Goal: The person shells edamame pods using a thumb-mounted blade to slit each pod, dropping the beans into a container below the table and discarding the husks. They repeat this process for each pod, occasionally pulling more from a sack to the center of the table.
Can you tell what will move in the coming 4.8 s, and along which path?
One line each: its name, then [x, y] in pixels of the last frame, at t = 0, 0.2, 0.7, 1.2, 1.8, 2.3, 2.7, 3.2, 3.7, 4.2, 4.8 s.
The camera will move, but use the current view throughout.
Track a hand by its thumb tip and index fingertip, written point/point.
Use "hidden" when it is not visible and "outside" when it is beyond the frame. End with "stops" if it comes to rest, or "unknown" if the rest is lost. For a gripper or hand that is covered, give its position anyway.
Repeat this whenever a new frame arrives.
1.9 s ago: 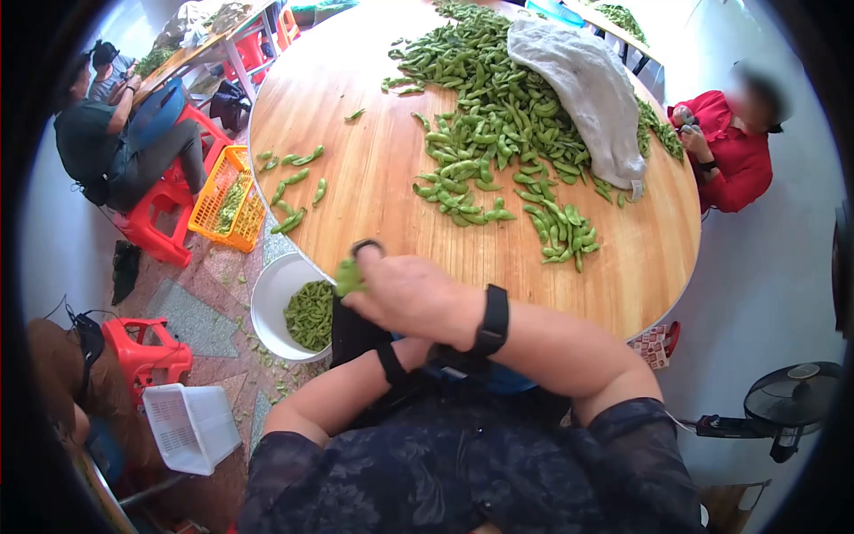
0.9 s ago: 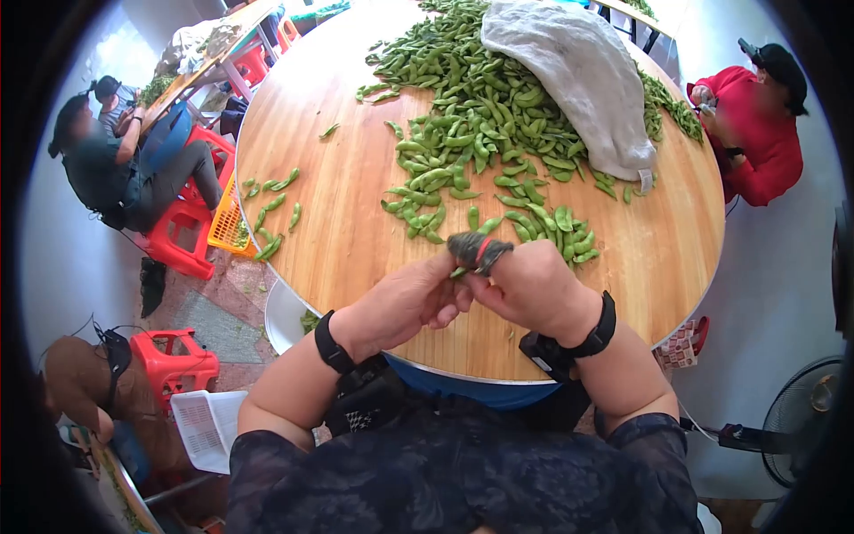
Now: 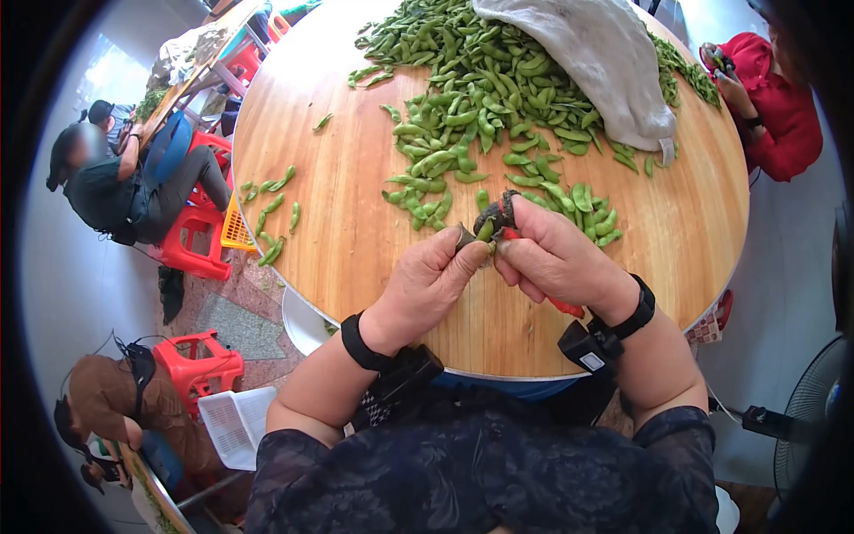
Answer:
small red-handled knife: [536, 271] [538, 272] [543, 290] [543, 263] [543, 234] [553, 237] [549, 240] [544, 242] [570, 244] [548, 262] [549, 263]
green edamame pod: [484, 232] [491, 235] [492, 243] [500, 208] [500, 202] [517, 193] hidden hidden hidden hidden hidden
green edamame pod: hidden hidden hidden hidden hidden [483, 247] [476, 243] [516, 242] [496, 201] [506, 205] [512, 213]
left hand: [485, 252]/[476, 268] [487, 258]/[474, 269] [496, 265]/[479, 263] [493, 205]/[507, 234] [488, 201]/[512, 208] [470, 195]/[487, 190] [433, 172]/[441, 165] [502, 231]/[498, 248] [479, 202]/[486, 219] [496, 218]/[474, 231] [495, 216]/[497, 237]
right hand: [509, 247]/[501, 249] [510, 242]/[498, 246] [508, 240]/[502, 254] [520, 220]/[530, 219] [510, 219]/[519, 217] [522, 206]/[528, 205] [494, 253]/[497, 236] [522, 243]/[513, 207] [534, 209]/[532, 206] [525, 217]/[514, 217] [528, 220]/[512, 217]

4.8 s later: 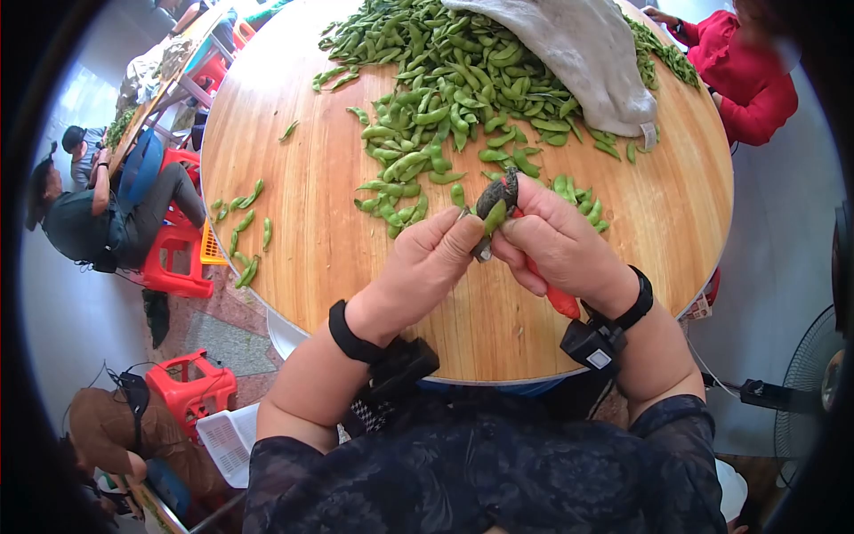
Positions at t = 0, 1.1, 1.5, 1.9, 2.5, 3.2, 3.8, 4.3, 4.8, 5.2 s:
small red-handled knife: [536, 267] hidden hidden hidden hidden [537, 239] [545, 259] [547, 269] hidden hidden
green edamame pod: [494, 218] [477, 216] [472, 228] [476, 218] [448, 287] stops
green edamame pod: [458, 195] hidden hidden hidden [452, 195] [480, 193] [499, 214] [494, 212] [494, 218] [481, 216]
left hand: [475, 221]/[479, 242] [472, 216]/[486, 231] [464, 222]/[480, 224] [472, 219]/[488, 228] [411, 188]/[419, 183] [467, 211]/[481, 225] [483, 229]/[486, 243] [492, 234]/[492, 240] [477, 213]/[493, 236] [480, 227]/[491, 230]
right hand: [511, 223]/[494, 221] [501, 228]/[508, 220] [494, 230]/[503, 224] [499, 219]/[510, 218] [485, 226]/[475, 207] [515, 188]/[498, 186] [519, 217]/[500, 217] [513, 207]/[506, 218] [520, 211]/[527, 214] [502, 224]/[516, 222]

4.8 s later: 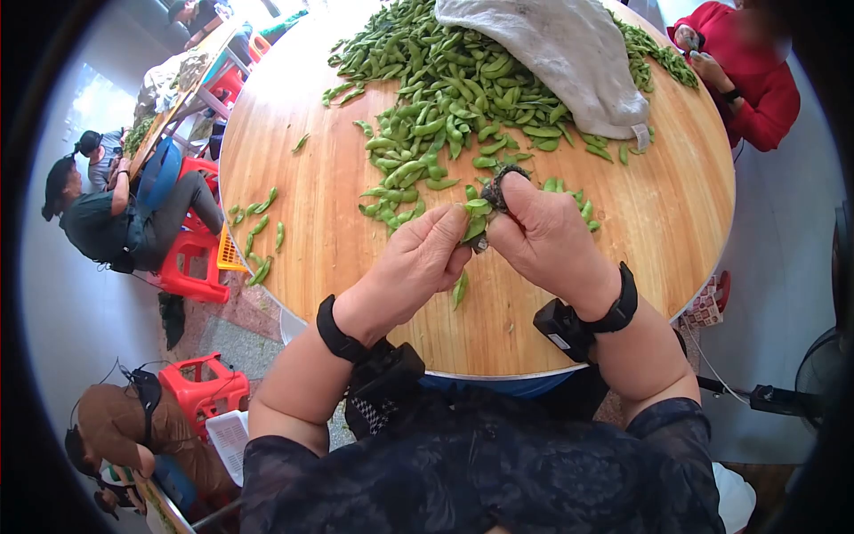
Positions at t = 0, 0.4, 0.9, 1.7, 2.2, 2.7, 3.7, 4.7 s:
small red-handled knife: hidden hidden hidden hidden [505, 225] [512, 239] [513, 252] hidden
green edamame pod: [476, 216] [468, 216] [474, 220] [429, 308] stops
left hand: [459, 211]/[477, 233] [466, 226]/[478, 229] [469, 208]/[479, 231] [386, 177]/[392, 176] [453, 205]/[464, 215] [463, 220]/[463, 228] [465, 222]/[454, 230] [464, 225]/[446, 241]
right hand: [500, 209]/[507, 211] [485, 222]/[497, 220] [485, 221]/[501, 215] [475, 217]/[477, 206] [468, 193]/[465, 176] [489, 213]/[481, 206] [490, 213]/[476, 211] [496, 203]/[495, 205]

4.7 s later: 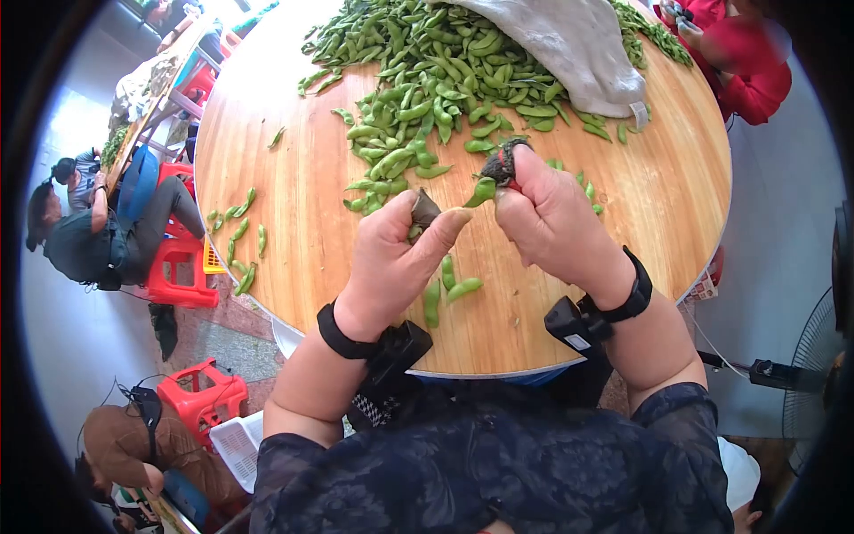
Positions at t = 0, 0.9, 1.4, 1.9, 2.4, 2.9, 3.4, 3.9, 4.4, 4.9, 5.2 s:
small red-handled knife: hidden [529, 274] [486, 229] [445, 189] [505, 215] [486, 208] [515, 250] [511, 265] [454, 244] [486, 226] [508, 213]
green edamame pod: [480, 194] [471, 241] [442, 277] [406, 298] stops
green edamame pod: hidden hidden hidden hidden [445, 191] [461, 206] [463, 199] [459, 229] hidden hidden hidden
left hand: [463, 218]/[444, 237] [470, 251]/[481, 270] [340, 171]/[354, 162] [340, 160]/[351, 165] [442, 199]/[448, 212] [455, 220]/[436, 227] [450, 208]/[447, 230] [458, 226]/[469, 241] [336, 158]/[343, 158] [320, 156]/[330, 159] [413, 182]/[423, 200]
right hand: [498, 193]/[498, 195] [496, 241]/[489, 251] [455, 265]/[456, 257] [432, 190]/[426, 178] [471, 184]/[468, 172] [481, 216]/[484, 204] [480, 210]/[472, 208] [469, 226]/[470, 234] [440, 252]/[449, 239] [412, 206]/[405, 196] [463, 165]/[463, 148]

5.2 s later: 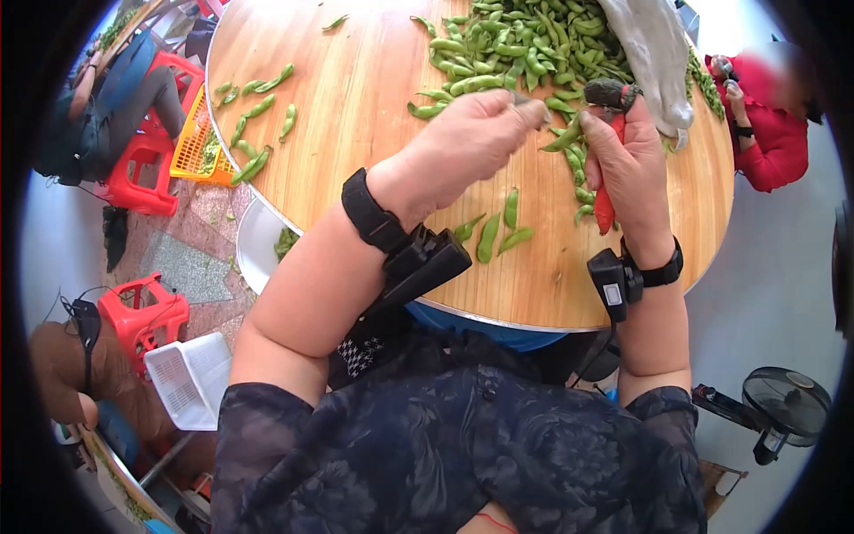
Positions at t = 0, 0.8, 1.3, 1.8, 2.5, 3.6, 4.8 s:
small red-handled knife: [608, 174] [600, 203] [615, 214] [593, 176] hidden hidden [392, 218]
green edamame pod: [488, 238] [488, 238] [488, 238] [488, 238] [488, 238] [488, 238] [315, 229]
green edamame pod: [562, 138] [567, 149] [576, 154] [561, 153] [547, 171] [559, 148] hidden
left hand: [538, 109]/[537, 130] [549, 159]/[537, 166] [574, 172]/[566, 176] [553, 143]/[564, 166] [553, 133]/[559, 167] [538, 152]/[557, 152] [437, 304]/[439, 304]
right hand: [584, 116]/[586, 102] [582, 160]/[575, 158] [597, 153]/[588, 157] [577, 160]/[581, 157] [572, 161]/[580, 157] [588, 154]/[589, 143] [373, 256]/[399, 214]

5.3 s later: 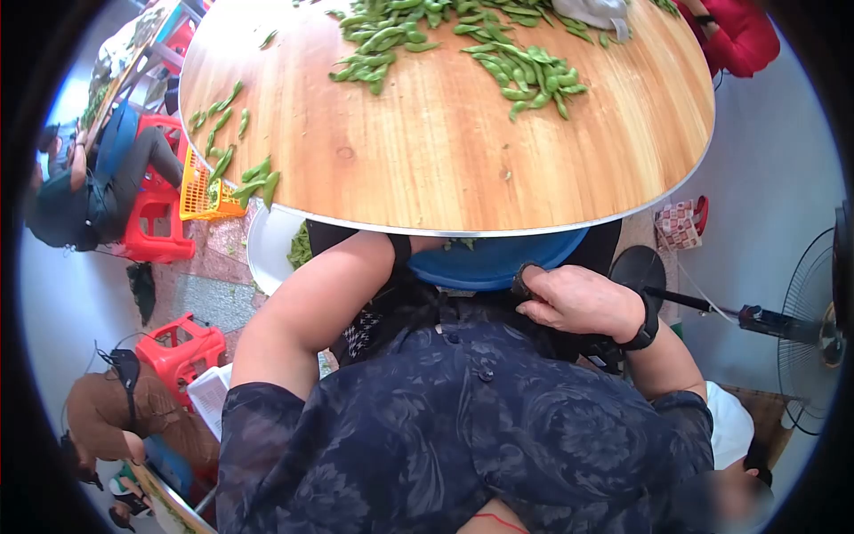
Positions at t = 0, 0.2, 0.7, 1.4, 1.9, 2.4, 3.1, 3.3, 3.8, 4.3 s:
bunch of green edamame pods: [370, 60] [370, 60] [370, 60] [370, 60] [376, 48] [452, 79] [487, 45] [497, 35] stops
green edamame pod: hidden hidden hidden hidden hidden hidden [395, 51] [395, 51] [421, 36] [412, 45]
left hand: [483, 236]/[488, 220] [468, 241]/[474, 226] [488, 242]/[492, 230] [242, 254]/[226, 271] [311, 152]/[312, 128] [288, 142]/[284, 120] [344, 70]/[344, 54] [353, 60]/[351, 52] [424, 57]/[429, 72] [418, 70]/[414, 82]
right hand: [527, 313]/[539, 291] [541, 307]/[556, 287] [574, 300]/[585, 282] [521, 191]/[532, 174] [333, 26]/outside [445, 69]/[435, 45] [429, 46]/[435, 33] [431, 39]/[443, 36] [441, 41]/[448, 44] [451, 55]/[452, 54]

